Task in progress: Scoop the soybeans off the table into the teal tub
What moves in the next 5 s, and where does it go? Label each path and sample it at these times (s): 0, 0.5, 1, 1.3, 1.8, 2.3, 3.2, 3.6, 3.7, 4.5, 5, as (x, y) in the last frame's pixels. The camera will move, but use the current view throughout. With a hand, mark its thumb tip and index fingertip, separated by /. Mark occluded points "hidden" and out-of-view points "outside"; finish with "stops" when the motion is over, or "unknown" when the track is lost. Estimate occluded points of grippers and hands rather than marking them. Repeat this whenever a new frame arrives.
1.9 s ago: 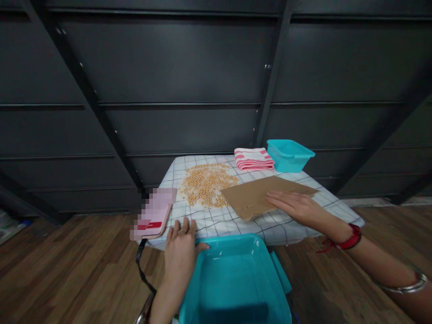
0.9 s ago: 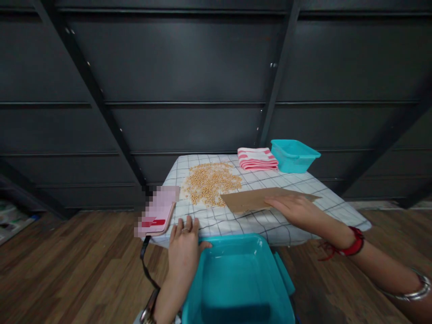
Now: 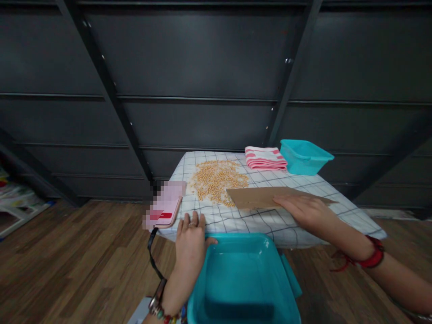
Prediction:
brown cardboard sheet: (273, 197) (275, 206) (270, 206) (271, 198) (275, 210) (267, 202) (272, 211) (276, 217) (281, 206) (284, 211) (289, 210)
small batch of soybeans: (226, 199) (226, 200) (226, 200) (226, 201) hidden hidden hidden hidden (230, 205) (231, 207) (234, 209)
right hand: (292, 206)/(274, 203) (296, 214)/(274, 211) (288, 214)/(269, 212) (290, 207)/(271, 203) (294, 219)/(274, 217) (282, 208)/(266, 207) (289, 220)/(272, 218) (298, 229)/(278, 222) (299, 219)/(281, 215) (304, 224)/(285, 219) (311, 225)/(290, 220)

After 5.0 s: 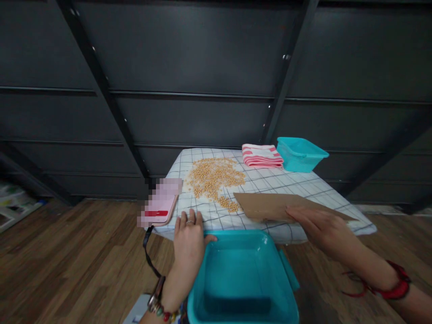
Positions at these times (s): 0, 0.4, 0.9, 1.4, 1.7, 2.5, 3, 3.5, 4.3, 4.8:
brown cardboard sheet: (284, 206) (282, 222) (282, 215) (286, 215) (283, 218) (280, 222) (286, 231) (293, 219) (292, 248) (298, 230)
small batch of soybeans: (229, 205) (225, 202) (225, 203) (227, 207) (225, 204) (224, 204) (223, 203) (232, 222) (224, 201) (224, 201)
right hand: (305, 220)/(285, 216) (305, 237)/(285, 231) (303, 227)/(285, 222) (311, 227)/(291, 221) (305, 229)/(285, 223) (303, 235)/(282, 229) (317, 242)/(292, 235) (317, 229)/(293, 225) (327, 257)/(296, 252) (332, 241)/(307, 239)

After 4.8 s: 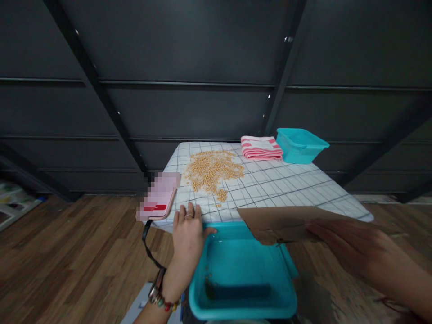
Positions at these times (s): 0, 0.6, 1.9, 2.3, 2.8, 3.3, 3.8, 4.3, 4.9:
brown cardboard sheet: (300, 223) (298, 226) (288, 206) (281, 195) (265, 199) (269, 196) (271, 215) (264, 206) (260, 203)
small batch of soybeans: (222, 195) (222, 195) (222, 195) (222, 195) (220, 199) (217, 203) (220, 201) hidden hidden
right hand: (336, 235)/(309, 233) (343, 243)/(314, 236) (305, 218)/(287, 215) (299, 200)/(281, 200) (279, 203)/(265, 207) (284, 201)/(269, 203) (294, 220)/(276, 221) (275, 210)/(265, 213) (269, 208)/(260, 212)

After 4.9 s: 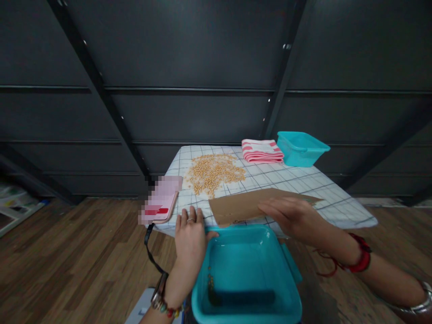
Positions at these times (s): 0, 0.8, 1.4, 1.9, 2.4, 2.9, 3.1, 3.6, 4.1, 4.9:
brown cardboard sheet: (259, 204) (261, 207) (267, 228) (273, 220) (277, 231) (280, 215) (279, 225) (286, 223) (295, 222) (296, 230)
small batch of soybeans: hidden hidden (218, 209) (213, 210) (219, 211) (220, 214) (214, 210) (223, 215) stops
left hand: (209, 231)/(198, 209) (203, 228)/(199, 209) (198, 226)/(199, 209) (206, 228)/(200, 209) (205, 227)/(199, 208) (210, 230)/(199, 209) stops
right hand: (268, 210)/(259, 213) (269, 212)/(262, 216) (294, 230)/(275, 228) (296, 229)/(276, 225) (310, 238)/(282, 231) (301, 224)/(284, 222) (307, 232)/(287, 229) (323, 232)/(301, 228) (324, 232)/(303, 228) (338, 236)/(311, 234)

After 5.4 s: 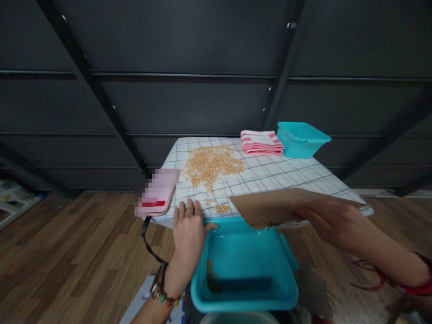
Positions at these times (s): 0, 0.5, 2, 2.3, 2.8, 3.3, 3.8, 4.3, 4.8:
brown cardboard sheet: (290, 206) (287, 200) (284, 232) (290, 214) (291, 214) (288, 222) (293, 219) (282, 221) hidden
small batch of soybeans: (222, 209) (222, 209) (229, 209) (226, 211) (227, 211) (222, 226) (214, 272) stops
right hand: (309, 210)/(294, 210) (311, 205)/(293, 203) (323, 241)/(297, 236) (319, 223)/(298, 219) (321, 221)/(301, 218) (324, 234)/(298, 230) (332, 232)/(306, 229) (311, 229)/(288, 227) unknown

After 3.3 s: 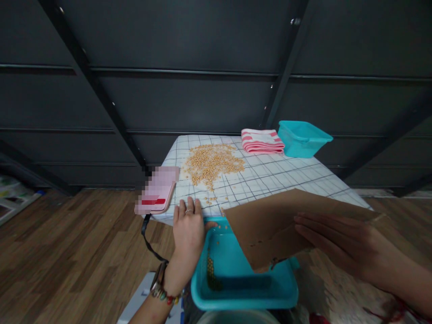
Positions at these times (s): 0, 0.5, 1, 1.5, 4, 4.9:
brown cardboard sheet: (288, 225) (294, 222) (282, 224) hidden hidden (270, 220)
small batch of soybeans: (220, 226) (211, 273) stops
left hand: (207, 220)/(196, 200) (207, 220)/(196, 200) (206, 220)/(198, 200) (208, 221)/(196, 201) (197, 221)/(194, 201) (200, 220)/(194, 201)
right hand: (326, 239)/(298, 233) (335, 236)/(307, 232) (313, 233)/(288, 230) unknown

